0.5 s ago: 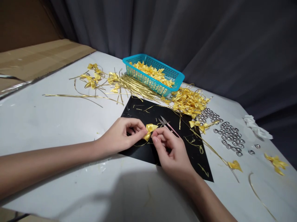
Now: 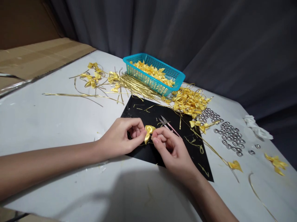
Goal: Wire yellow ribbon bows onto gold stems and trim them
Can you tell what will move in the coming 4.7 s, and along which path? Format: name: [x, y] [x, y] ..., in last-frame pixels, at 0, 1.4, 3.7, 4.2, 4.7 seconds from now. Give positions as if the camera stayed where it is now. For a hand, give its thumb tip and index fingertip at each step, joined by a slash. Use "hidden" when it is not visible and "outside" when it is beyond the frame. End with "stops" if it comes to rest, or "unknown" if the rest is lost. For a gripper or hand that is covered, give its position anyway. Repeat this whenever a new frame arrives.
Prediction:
left hand: [146, 132]/[142, 138] [154, 137]/[149, 138] [153, 131]/[147, 133] [152, 133]/[146, 136] [150, 130]/[145, 135]

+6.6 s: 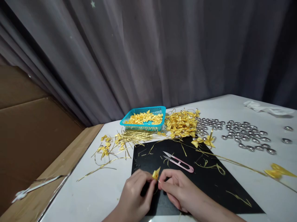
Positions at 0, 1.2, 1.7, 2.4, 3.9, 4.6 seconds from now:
left hand: [152, 181]/[155, 185] [155, 179]/[157, 176] [154, 179]/[157, 175] [154, 184]/[160, 175] [154, 180]/[147, 179] [159, 178]/[156, 180]
right hand: [158, 182]/[159, 187] [155, 182]/[155, 182] [156, 185]/[155, 181] [155, 183]/[155, 183] [157, 184]/[158, 182] [157, 180]/[159, 186]

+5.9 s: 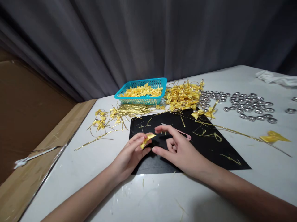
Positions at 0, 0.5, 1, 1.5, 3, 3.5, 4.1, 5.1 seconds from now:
yellow ribbon bow with gold tie: [147, 140] [148, 141] [155, 148] [158, 153] [163, 150] [165, 148] [164, 163] [163, 165]
left hand: [146, 136]/[146, 139] [147, 138]/[148, 139] [161, 155]/[153, 147] [162, 155]/[157, 152] [164, 152]/[154, 152] [163, 153]/[152, 154] [165, 161]/[160, 144] [165, 163]/[165, 167]
right hand: [153, 147]/[154, 133] [153, 143]/[161, 151] [158, 146]/[178, 150] [159, 143]/[181, 148] [170, 139]/[185, 145] [174, 135]/[188, 141] [158, 147]/[176, 158] [161, 140]/[179, 151]

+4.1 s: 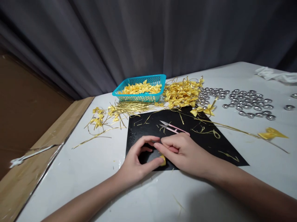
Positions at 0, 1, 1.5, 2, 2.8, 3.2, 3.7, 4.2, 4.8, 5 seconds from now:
yellow ribbon bow with gold tie: [162, 160] [162, 163] [159, 150] [161, 150] [164, 149] [164, 149] [168, 145] [167, 143] [166, 141] [165, 142]
left hand: [163, 159]/[159, 141] [163, 160]/[163, 165] [162, 153]/[159, 170] [160, 156]/[158, 171] [159, 158]/[162, 170] [158, 158]/[163, 170] [155, 154]/[160, 164] [135, 122]/[135, 122] [131, 147]/[133, 138] [122, 171]/[126, 155]
right hand: [156, 144]/[174, 155] [160, 138]/[178, 148] [167, 128]/[187, 139] [168, 126]/[187, 138] [170, 126]/[187, 137] [170, 126]/[187, 136] [171, 125]/[187, 136] [163, 134]/[177, 144] [167, 130]/[182, 139] [165, 132]/[180, 141]

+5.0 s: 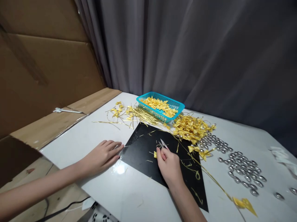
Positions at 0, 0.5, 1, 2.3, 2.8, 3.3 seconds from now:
yellow ribbon bow with gold tie: [155, 155] hidden hidden [161, 148] stops
left hand: [118, 155]/[125, 147] [87, 194]/[100, 178] [78, 199]/[92, 195] [54, 125]/[55, 122] [55, 125]/[55, 124] [55, 126]/[58, 123]
right hand: [159, 148]/[167, 160] [154, 151]/[162, 164] stops

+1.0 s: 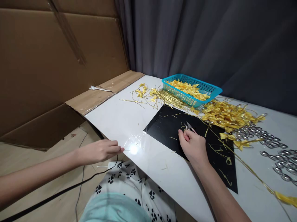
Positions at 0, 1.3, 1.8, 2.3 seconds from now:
left hand: [118, 151]/[126, 152] [92, 99]/[92, 98] stops

